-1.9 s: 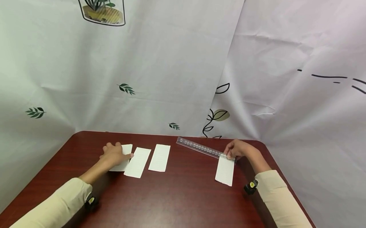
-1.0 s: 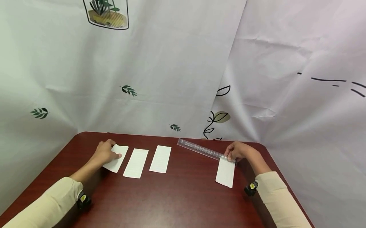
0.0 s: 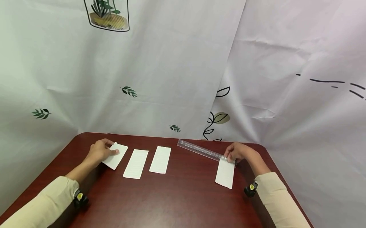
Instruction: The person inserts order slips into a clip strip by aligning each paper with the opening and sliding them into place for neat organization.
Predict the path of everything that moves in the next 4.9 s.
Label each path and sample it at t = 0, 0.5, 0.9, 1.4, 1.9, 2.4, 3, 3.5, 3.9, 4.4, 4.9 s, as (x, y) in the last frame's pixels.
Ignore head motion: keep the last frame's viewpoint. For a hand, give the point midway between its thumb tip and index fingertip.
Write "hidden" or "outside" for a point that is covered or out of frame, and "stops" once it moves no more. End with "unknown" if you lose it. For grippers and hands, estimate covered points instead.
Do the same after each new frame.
white paper order slip: (116, 156) (117, 149) (125, 149) (137, 149) (147, 150) (150, 150) (154, 150) (163, 152) (168, 153) (172, 153) (175, 153)
left hand: (109, 149) (108, 143) (117, 143) (129, 143) (141, 144) (143, 144) (148, 144) (157, 146) (163, 146) (166, 146) (170, 147)

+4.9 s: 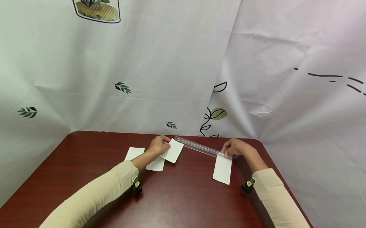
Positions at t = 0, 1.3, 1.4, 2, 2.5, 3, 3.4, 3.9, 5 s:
white paper order slip: (172, 151) (179, 151) (180, 151) (182, 152) (184, 153) (187, 155) (189, 156) (192, 157) (200, 160)
left hand: (166, 145) (173, 146) (174, 146) (176, 145) (178, 147) (181, 149) (183, 150) (186, 151) (194, 154)

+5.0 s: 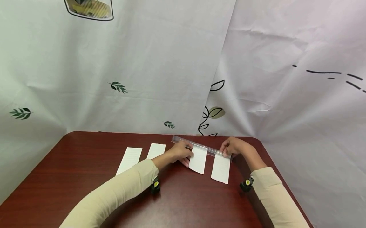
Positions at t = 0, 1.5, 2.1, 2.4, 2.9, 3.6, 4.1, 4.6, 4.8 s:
white paper order slip: (198, 160) (204, 162) stops
left hand: (192, 154) (198, 157) (199, 157) (199, 157) (200, 158) (201, 158) (199, 157) (184, 154) (179, 154)

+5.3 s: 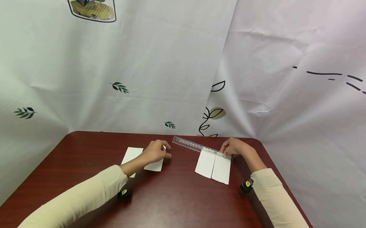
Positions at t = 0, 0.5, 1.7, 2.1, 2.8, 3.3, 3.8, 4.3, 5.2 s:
white paper order slip: (132, 158) (132, 158) (125, 160) (124, 158) (123, 157) (123, 156) (126, 155) (130, 150) (139, 149)
left hand: (168, 154) (151, 152) (123, 156) (123, 153) (120, 151) (120, 153) (121, 149) (125, 144) (133, 144)

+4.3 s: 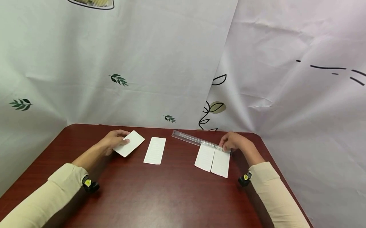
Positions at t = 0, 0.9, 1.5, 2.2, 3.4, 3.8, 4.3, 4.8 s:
white paper order slip: (129, 144) (138, 143) (146, 142) (155, 141) (168, 142) (172, 143) (175, 144) (178, 143)
left hand: (124, 139) (133, 138) (140, 138) (149, 137) (162, 137) (166, 138) (169, 139) (172, 139)

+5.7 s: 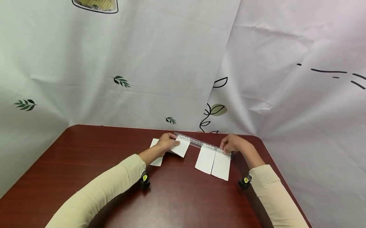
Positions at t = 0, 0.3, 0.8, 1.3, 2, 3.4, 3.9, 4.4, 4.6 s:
white paper order slip: (181, 146) (182, 147) (186, 149) (189, 151) (192, 151) stops
left hand: (175, 141) (177, 142) (181, 143) (184, 145) (185, 147) (186, 146) (178, 148) (170, 151) (164, 152)

